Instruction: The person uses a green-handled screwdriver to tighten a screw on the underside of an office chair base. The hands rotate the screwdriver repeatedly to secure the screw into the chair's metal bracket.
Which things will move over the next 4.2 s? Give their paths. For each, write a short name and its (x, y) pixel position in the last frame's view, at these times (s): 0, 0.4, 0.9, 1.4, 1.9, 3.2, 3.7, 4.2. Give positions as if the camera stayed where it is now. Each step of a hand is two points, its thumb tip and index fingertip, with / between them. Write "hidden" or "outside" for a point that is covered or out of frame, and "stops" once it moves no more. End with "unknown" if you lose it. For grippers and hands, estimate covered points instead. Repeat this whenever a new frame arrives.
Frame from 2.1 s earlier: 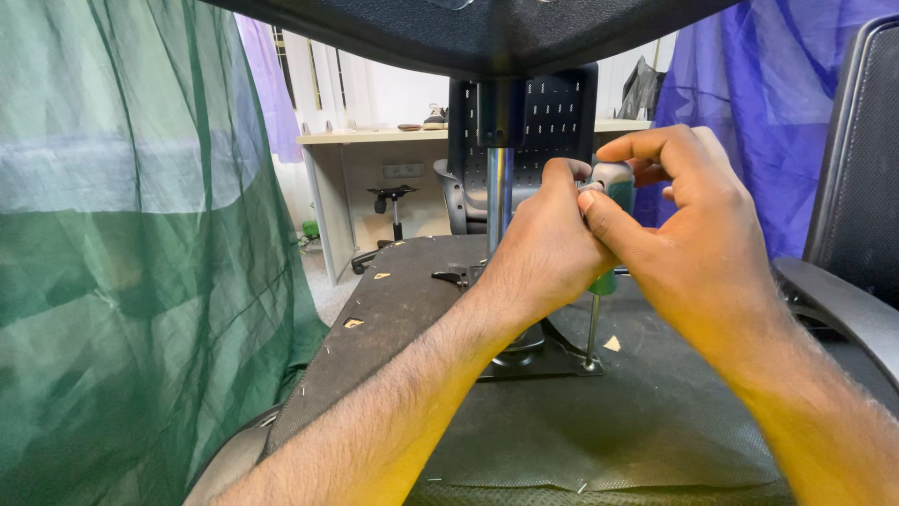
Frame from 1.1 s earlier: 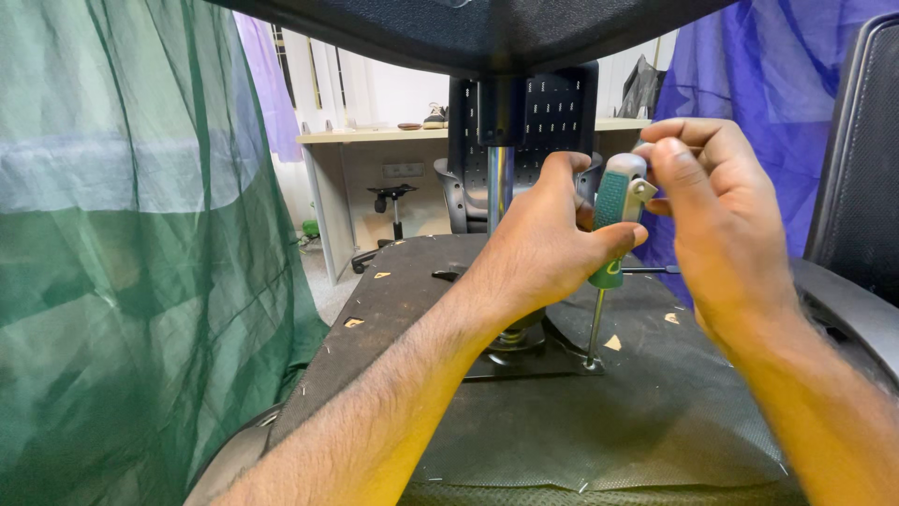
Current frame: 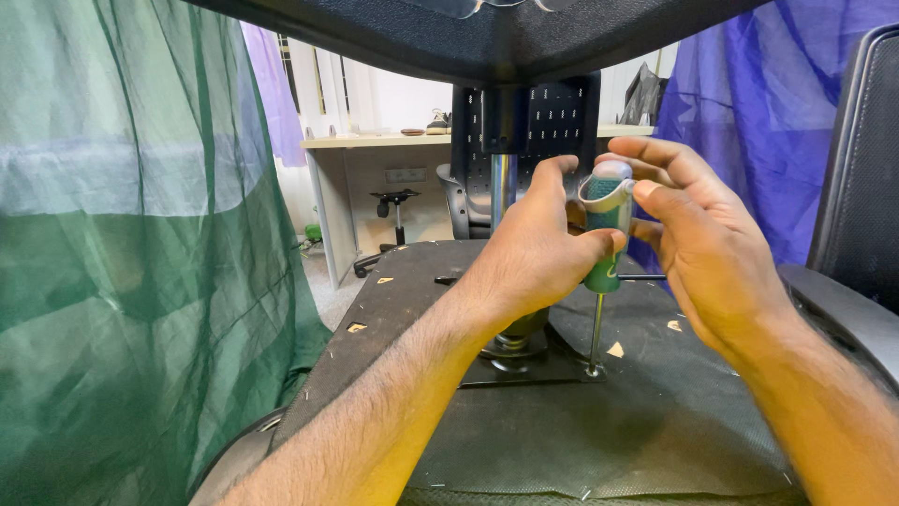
left hand: (617, 237)/(567, 160) (624, 243)/(569, 165) (621, 241)/(611, 198) (629, 247)/(601, 209) (639, 255)/(588, 223) (642, 254)/(579, 172) (624, 237)/(581, 156) (630, 247)/(577, 160)
right hand: (644, 187)/(616, 146) (588, 213)/(610, 166) (653, 190)/(632, 165) (648, 178)/(647, 139) (592, 209)/(623, 165) (589, 212)/(620, 162) (630, 204)/(623, 154) (642, 191)/(636, 146)

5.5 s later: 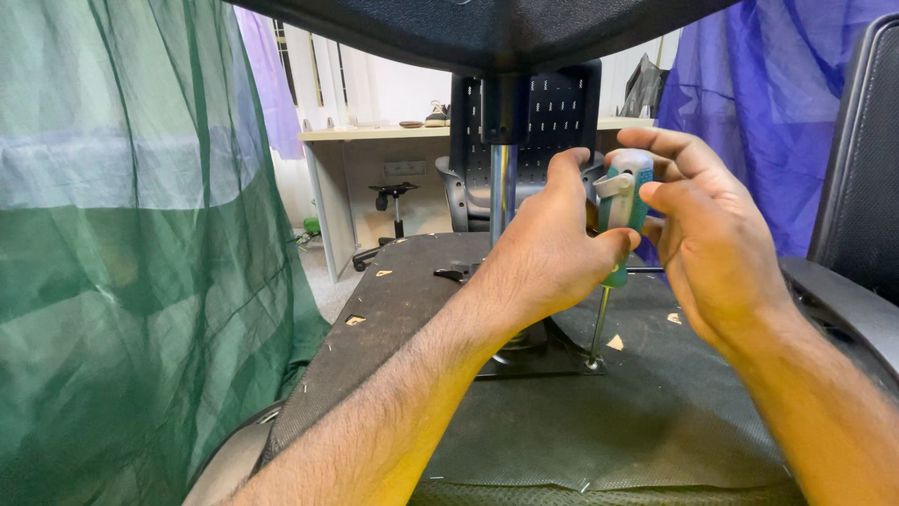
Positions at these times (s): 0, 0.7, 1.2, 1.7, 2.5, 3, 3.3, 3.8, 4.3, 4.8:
left hand: (631, 240)/(577, 154) (646, 252)/(588, 174) (627, 233)/(585, 154) (640, 244)/(579, 157) (633, 231)/(596, 150) (637, 235)/(597, 219) (642, 256)/(581, 231) (614, 231)/(598, 158) (634, 240)/(606, 228) (646, 252)/(596, 187)
right hand: (656, 186)/(627, 135) (613, 195)/(627, 149) (666, 182)/(629, 142) (597, 207)/(617, 162) (663, 170)/(636, 141) (605, 192)/(627, 155) (598, 195)/(629, 153) (676, 166)/(636, 141) (617, 198)/(651, 141) (620, 187)/(631, 149)

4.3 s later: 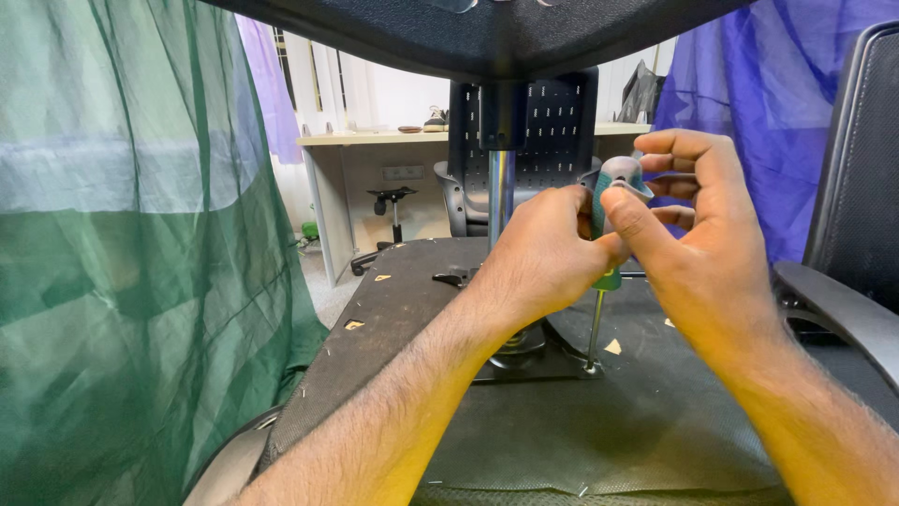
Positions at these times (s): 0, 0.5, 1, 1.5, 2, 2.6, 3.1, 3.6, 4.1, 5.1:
left hand: (632, 245)/(605, 233) (644, 257)/(595, 192) (618, 235)/(586, 167) (626, 245)/(581, 170) (644, 244)/(579, 165) (624, 243)/(574, 159) (641, 256)/(590, 200) (625, 245)/(588, 170) (627, 238)/(578, 167) (607, 231)/(586, 157)
right hand: (615, 203)/(648, 147) (618, 192)/(629, 155) (661, 179)/(617, 148) (595, 216)/(632, 159) (649, 198)/(640, 151) (664, 198)/(635, 149) (593, 198)/(627, 164) (650, 180)/(632, 142) (623, 184)/(634, 142) (644, 165)/(605, 146)

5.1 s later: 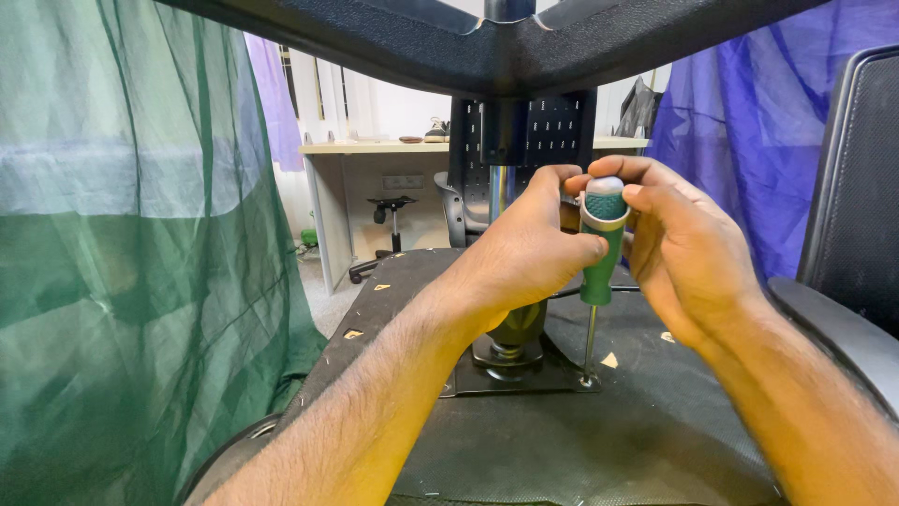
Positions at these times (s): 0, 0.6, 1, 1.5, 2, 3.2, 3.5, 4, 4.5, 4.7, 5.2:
left hand: (600, 246)/(581, 175) (628, 253)/(590, 235) (641, 253)/(574, 169) (616, 234)/(586, 167) (635, 239)/(570, 183) (631, 240)/(583, 184) (639, 237)/(584, 212) (580, 243)/(566, 196) (608, 244)/(566, 181) (621, 235)/(570, 179) (598, 253)/(586, 206)
right hand: (635, 185)/(599, 166) (595, 211)/(620, 170) (606, 200)/(601, 180) (638, 182)/(595, 172) (588, 221)/(619, 173) (596, 225)/(635, 172) (590, 214)/(619, 177) (625, 194)/(607, 167) (644, 186)/(615, 169) (595, 220)/(631, 166) (618, 211)/(613, 173)

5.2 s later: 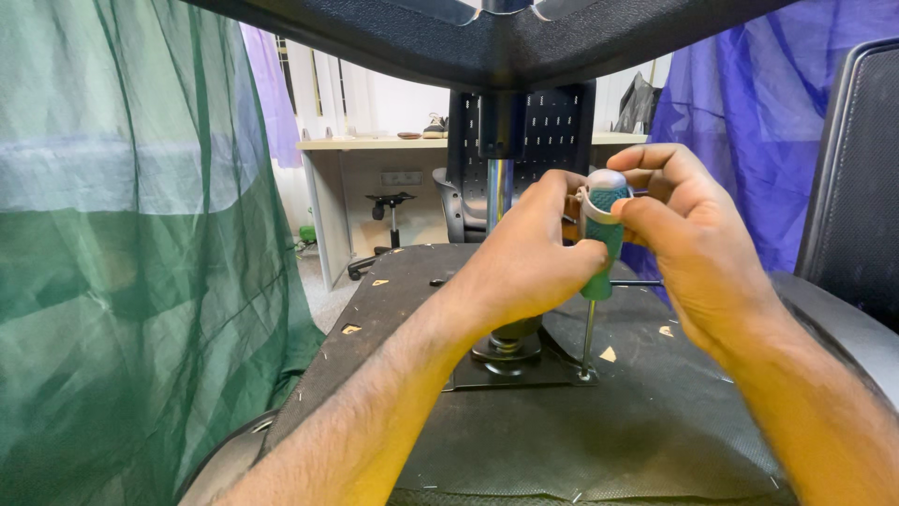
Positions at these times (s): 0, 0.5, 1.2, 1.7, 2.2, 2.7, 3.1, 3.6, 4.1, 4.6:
left hand: (600, 247)/(588, 199) (607, 236)/(585, 175) (631, 242)/(583, 191) (607, 233)/(590, 166) (622, 241)/(567, 171) (638, 249)/(587, 182) (614, 245)/(588, 180) (624, 248)/(577, 187) (624, 221)/(583, 171) (605, 218)/(581, 169)
right hand: (620, 204)/(615, 165) (631, 186)/(602, 171) (591, 207)/(606, 174) (647, 183)/(623, 161) (602, 217)/(632, 146) (621, 185)/(607, 168) (649, 183)/(603, 165) (595, 214)/(628, 156) (646, 180)/(620, 160) (608, 183)/(604, 153)

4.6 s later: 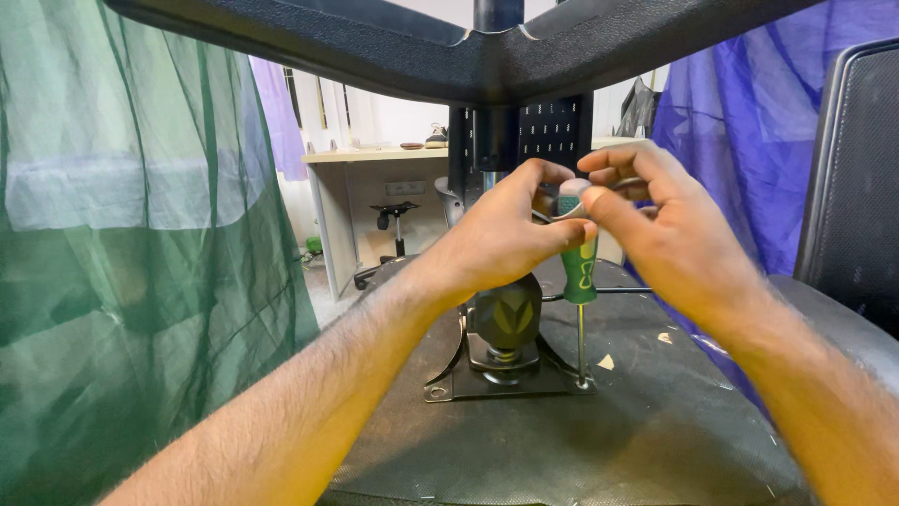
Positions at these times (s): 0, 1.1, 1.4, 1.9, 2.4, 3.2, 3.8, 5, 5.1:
left hand: (587, 229)/(565, 183) (581, 237)/(571, 191) (591, 247)/(564, 201) (619, 267)/(575, 204) (587, 234)/(574, 179) (623, 256)/(574, 193) (597, 241)/(586, 225) (613, 250)/(583, 196) (613, 253)/(583, 210)
right hand: (586, 196)/(583, 168) (586, 199)/(570, 180) (571, 225)/(580, 177) (572, 214)/(585, 190) (611, 199)/(577, 187) (582, 204)/(567, 189) (587, 187)/(547, 176) (600, 186)/(592, 164) (586, 196)/(594, 161)

